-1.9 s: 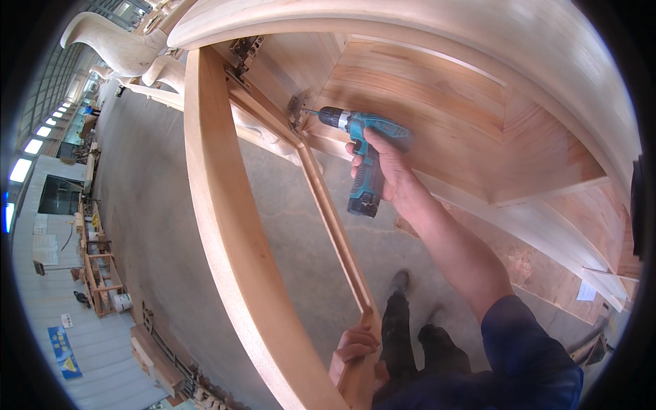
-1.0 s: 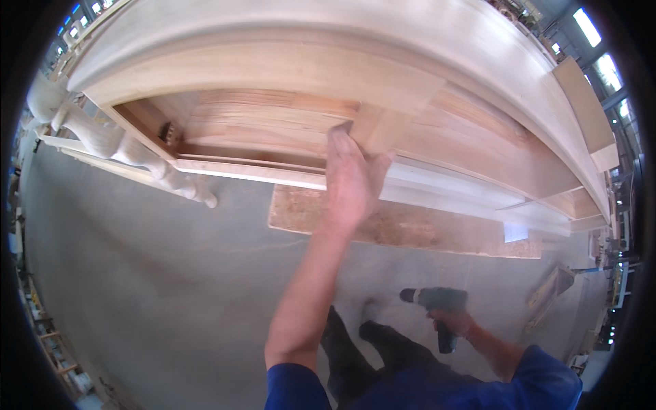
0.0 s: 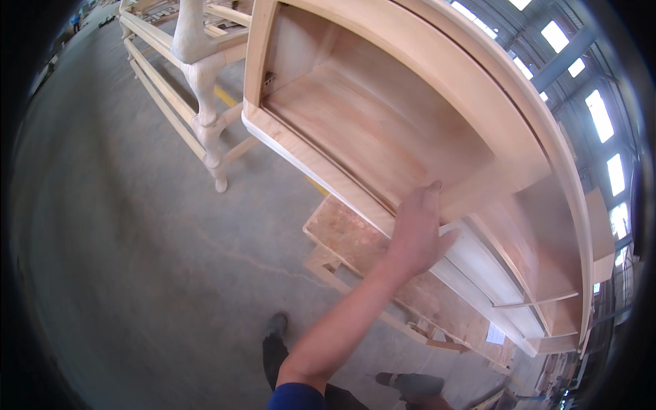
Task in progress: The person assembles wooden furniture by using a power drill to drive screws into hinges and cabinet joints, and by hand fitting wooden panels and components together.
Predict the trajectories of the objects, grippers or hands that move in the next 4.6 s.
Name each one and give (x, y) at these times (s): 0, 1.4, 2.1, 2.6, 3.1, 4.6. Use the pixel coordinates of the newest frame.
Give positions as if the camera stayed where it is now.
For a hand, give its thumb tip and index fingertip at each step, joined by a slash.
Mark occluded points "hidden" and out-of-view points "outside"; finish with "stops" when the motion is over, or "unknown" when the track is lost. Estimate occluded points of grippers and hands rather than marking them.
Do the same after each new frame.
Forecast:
teal cordless drill: hidden (368, 330) (423, 351) (362, 198) (313, 132) (313, 127)
hinged wooden door frame: (379, 118) (422, 155) (358, 161) (215, 169) (187, 153) (176, 153)
left hand: (452, 226)/(436, 181) (453, 225)/(451, 223) (419, 286)/(408, 263) (241, 332)/(285, 338) (234, 341)/(277, 350) (238, 350)/(273, 355)
right hand: (407, 393)/(406, 393) (341, 344)/(344, 336) (409, 366)/(409, 347) (346, 206)/(345, 209) (297, 137)/(291, 138) (294, 131)/(287, 133)

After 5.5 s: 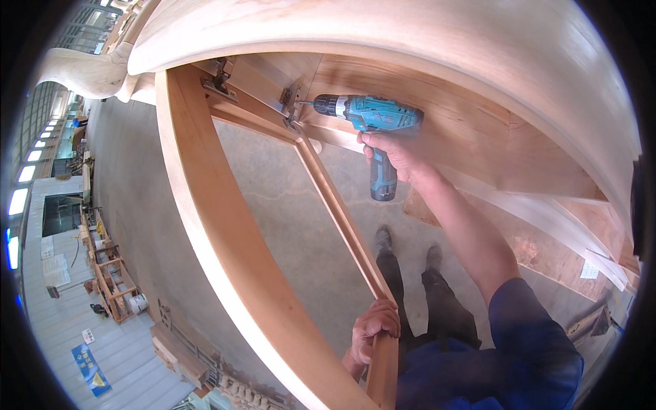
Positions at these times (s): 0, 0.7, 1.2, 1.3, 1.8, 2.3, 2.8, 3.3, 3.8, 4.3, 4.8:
teal cordless drill: (377, 119) (378, 118) (483, 221) (509, 246) (515, 299) (518, 297) (520, 296) (510, 298) (485, 283) (484, 279) (493, 287)
hinged wooden door frame: (277, 225) (277, 226) (343, 215) (368, 189) (423, 114) (438, 99) (420, 97) (405, 94) stops
left hand: (367, 354)/(391, 334) (372, 353)/(392, 333) (449, 287)/(447, 278) (469, 257)/(466, 250) (513, 168)/(503, 162) (536, 176)/(525, 157) (528, 169)/(498, 135) (402, 108)/(369, 102) (362, 92)/(298, 89) (314, 29)/(215, 32) (296, 52)/(226, 32)
right hand: (364, 137)/(360, 138) (367, 137)/(359, 134) (472, 238)/(468, 230) (494, 260)/(492, 254) (503, 313)/(501, 305) (507, 313)/(506, 304) (511, 310)/(510, 300) (500, 316)/(501, 292) (474, 308)/(472, 291) (472, 301)/(471, 281) (479, 308)/(476, 291)

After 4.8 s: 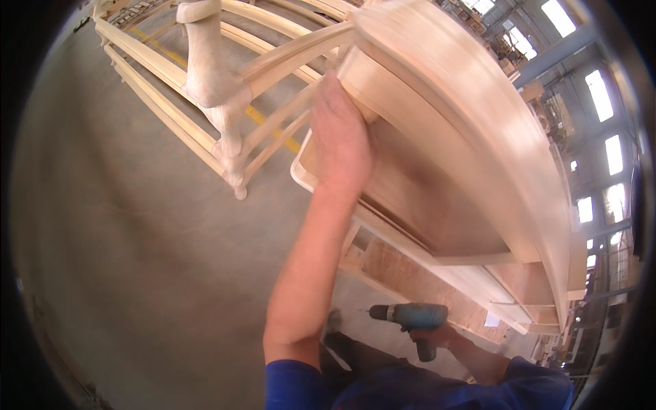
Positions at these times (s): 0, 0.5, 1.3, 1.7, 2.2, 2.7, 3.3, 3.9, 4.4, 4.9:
teal cordless drill: (420, 318) (431, 350) (438, 248) (421, 172) (418, 171) stops
hinged wooden door frame: (425, 179) (425, 179) (396, 293) (390, 267) (387, 261) stops
left hand: (366, 119)/(343, 72) (446, 198)/(432, 179) (406, 361)/(405, 309) (416, 373)/(398, 314) (415, 374)/(396, 319) (416, 373)/(396, 318) (417, 373)/(395, 320) (410, 374)/(400, 321) (422, 370)/(398, 322) (420, 371)/(397, 320)
right hand: (412, 334)/(406, 323) (425, 364)/(420, 355) (423, 268)/(426, 254) (405, 183)/(400, 167) (402, 184)/(398, 170) (403, 178)/(399, 165) (399, 176)/(394, 162) (401, 174)/(397, 163) (403, 174)/(401, 161) (406, 172)/(399, 159)

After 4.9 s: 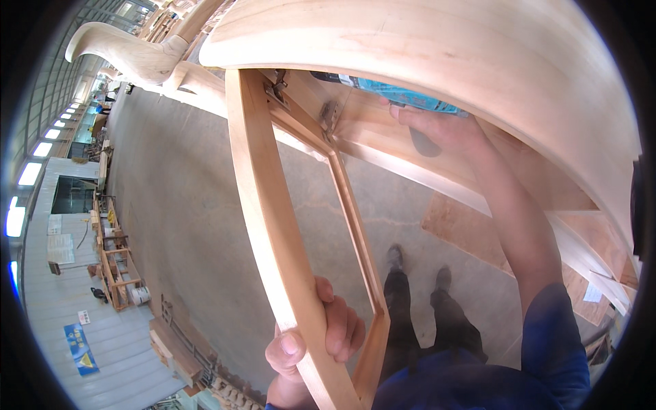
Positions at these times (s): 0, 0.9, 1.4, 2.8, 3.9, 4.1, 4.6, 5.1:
teal cordless drill: (409, 98) (408, 96) (406, 95) (540, 324) (519, 370) (515, 373) (533, 373) (571, 390)
hinged wooden door frame: (306, 223) (307, 221) (307, 221) (442, 152) (436, 146) (438, 159) stops
left hand: (285, 342)/(330, 289) (289, 344)/(333, 291) (292, 343)/(334, 290) (410, 99)/(436, 67) (501, 216)/(490, 181) (487, 212)/(477, 159) (513, 255)/(511, 237) (589, 340)/(594, 332)
right hand: (394, 110)/(385, 98) (391, 101)/(387, 95) (390, 109)/(390, 99) (526, 328)/(528, 321) (505, 369)/(509, 363) (500, 372)/(504, 366) (516, 374)/(527, 361) (563, 388)/(568, 381)

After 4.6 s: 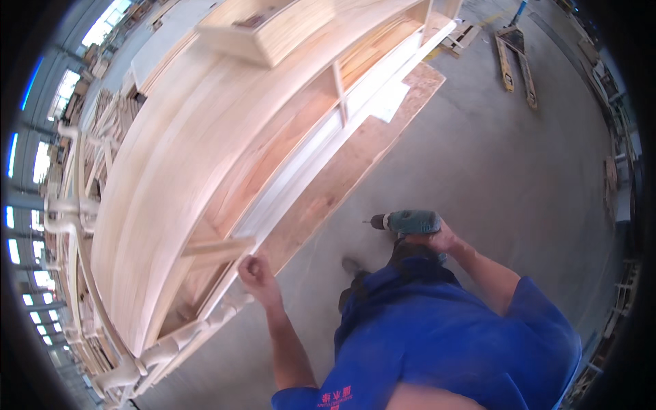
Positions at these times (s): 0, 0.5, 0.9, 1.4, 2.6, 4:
teal cordless drill: (412, 223) (481, 141) (430, 73) (405, 62) (389, 44) (389, 44)
hinged wooden door frame: hidden outside outside outside hidden (519, 34)
left hand: (261, 258)/(251, 257) (393, 145)/(384, 139) (453, 112)/(442, 95) (383, 54)/(383, 53) outside (520, 5)/(503, 1)
right hand: (410, 241)/(402, 225) (475, 155)/(471, 146) (454, 91)/(438, 61) (458, 5)/outside unknown

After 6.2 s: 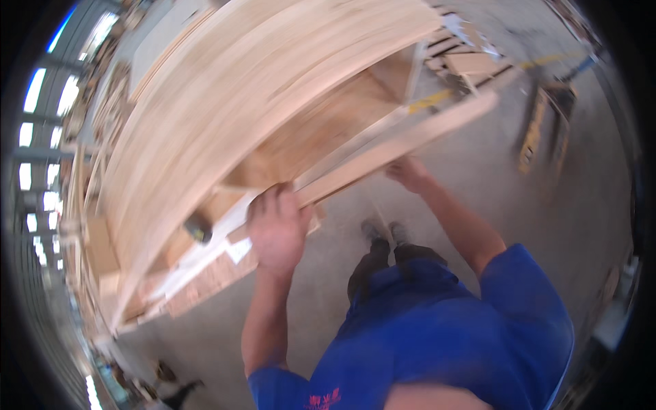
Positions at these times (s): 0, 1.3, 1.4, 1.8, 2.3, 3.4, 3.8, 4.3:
hinged wooden door frame: (364, 164) (342, 126) (339, 122) (348, 116) (339, 125) (342, 124) stops
left hand: (307, 207)/(289, 185) (272, 152)/(265, 141) (264, 154)/(257, 145) (269, 151)/(259, 141) (267, 151)/(258, 142) (263, 153)/(262, 142) (266, 147)/(263, 139) (271, 142)/(264, 135)
right hand: (395, 153)/(389, 156) (371, 115)/(371, 127) (378, 123)/(384, 128) (387, 107)/(401, 79) (385, 123)/(405, 98) (386, 121)/(398, 100) (392, 128)/(407, 106) (423, 195)/(428, 184)

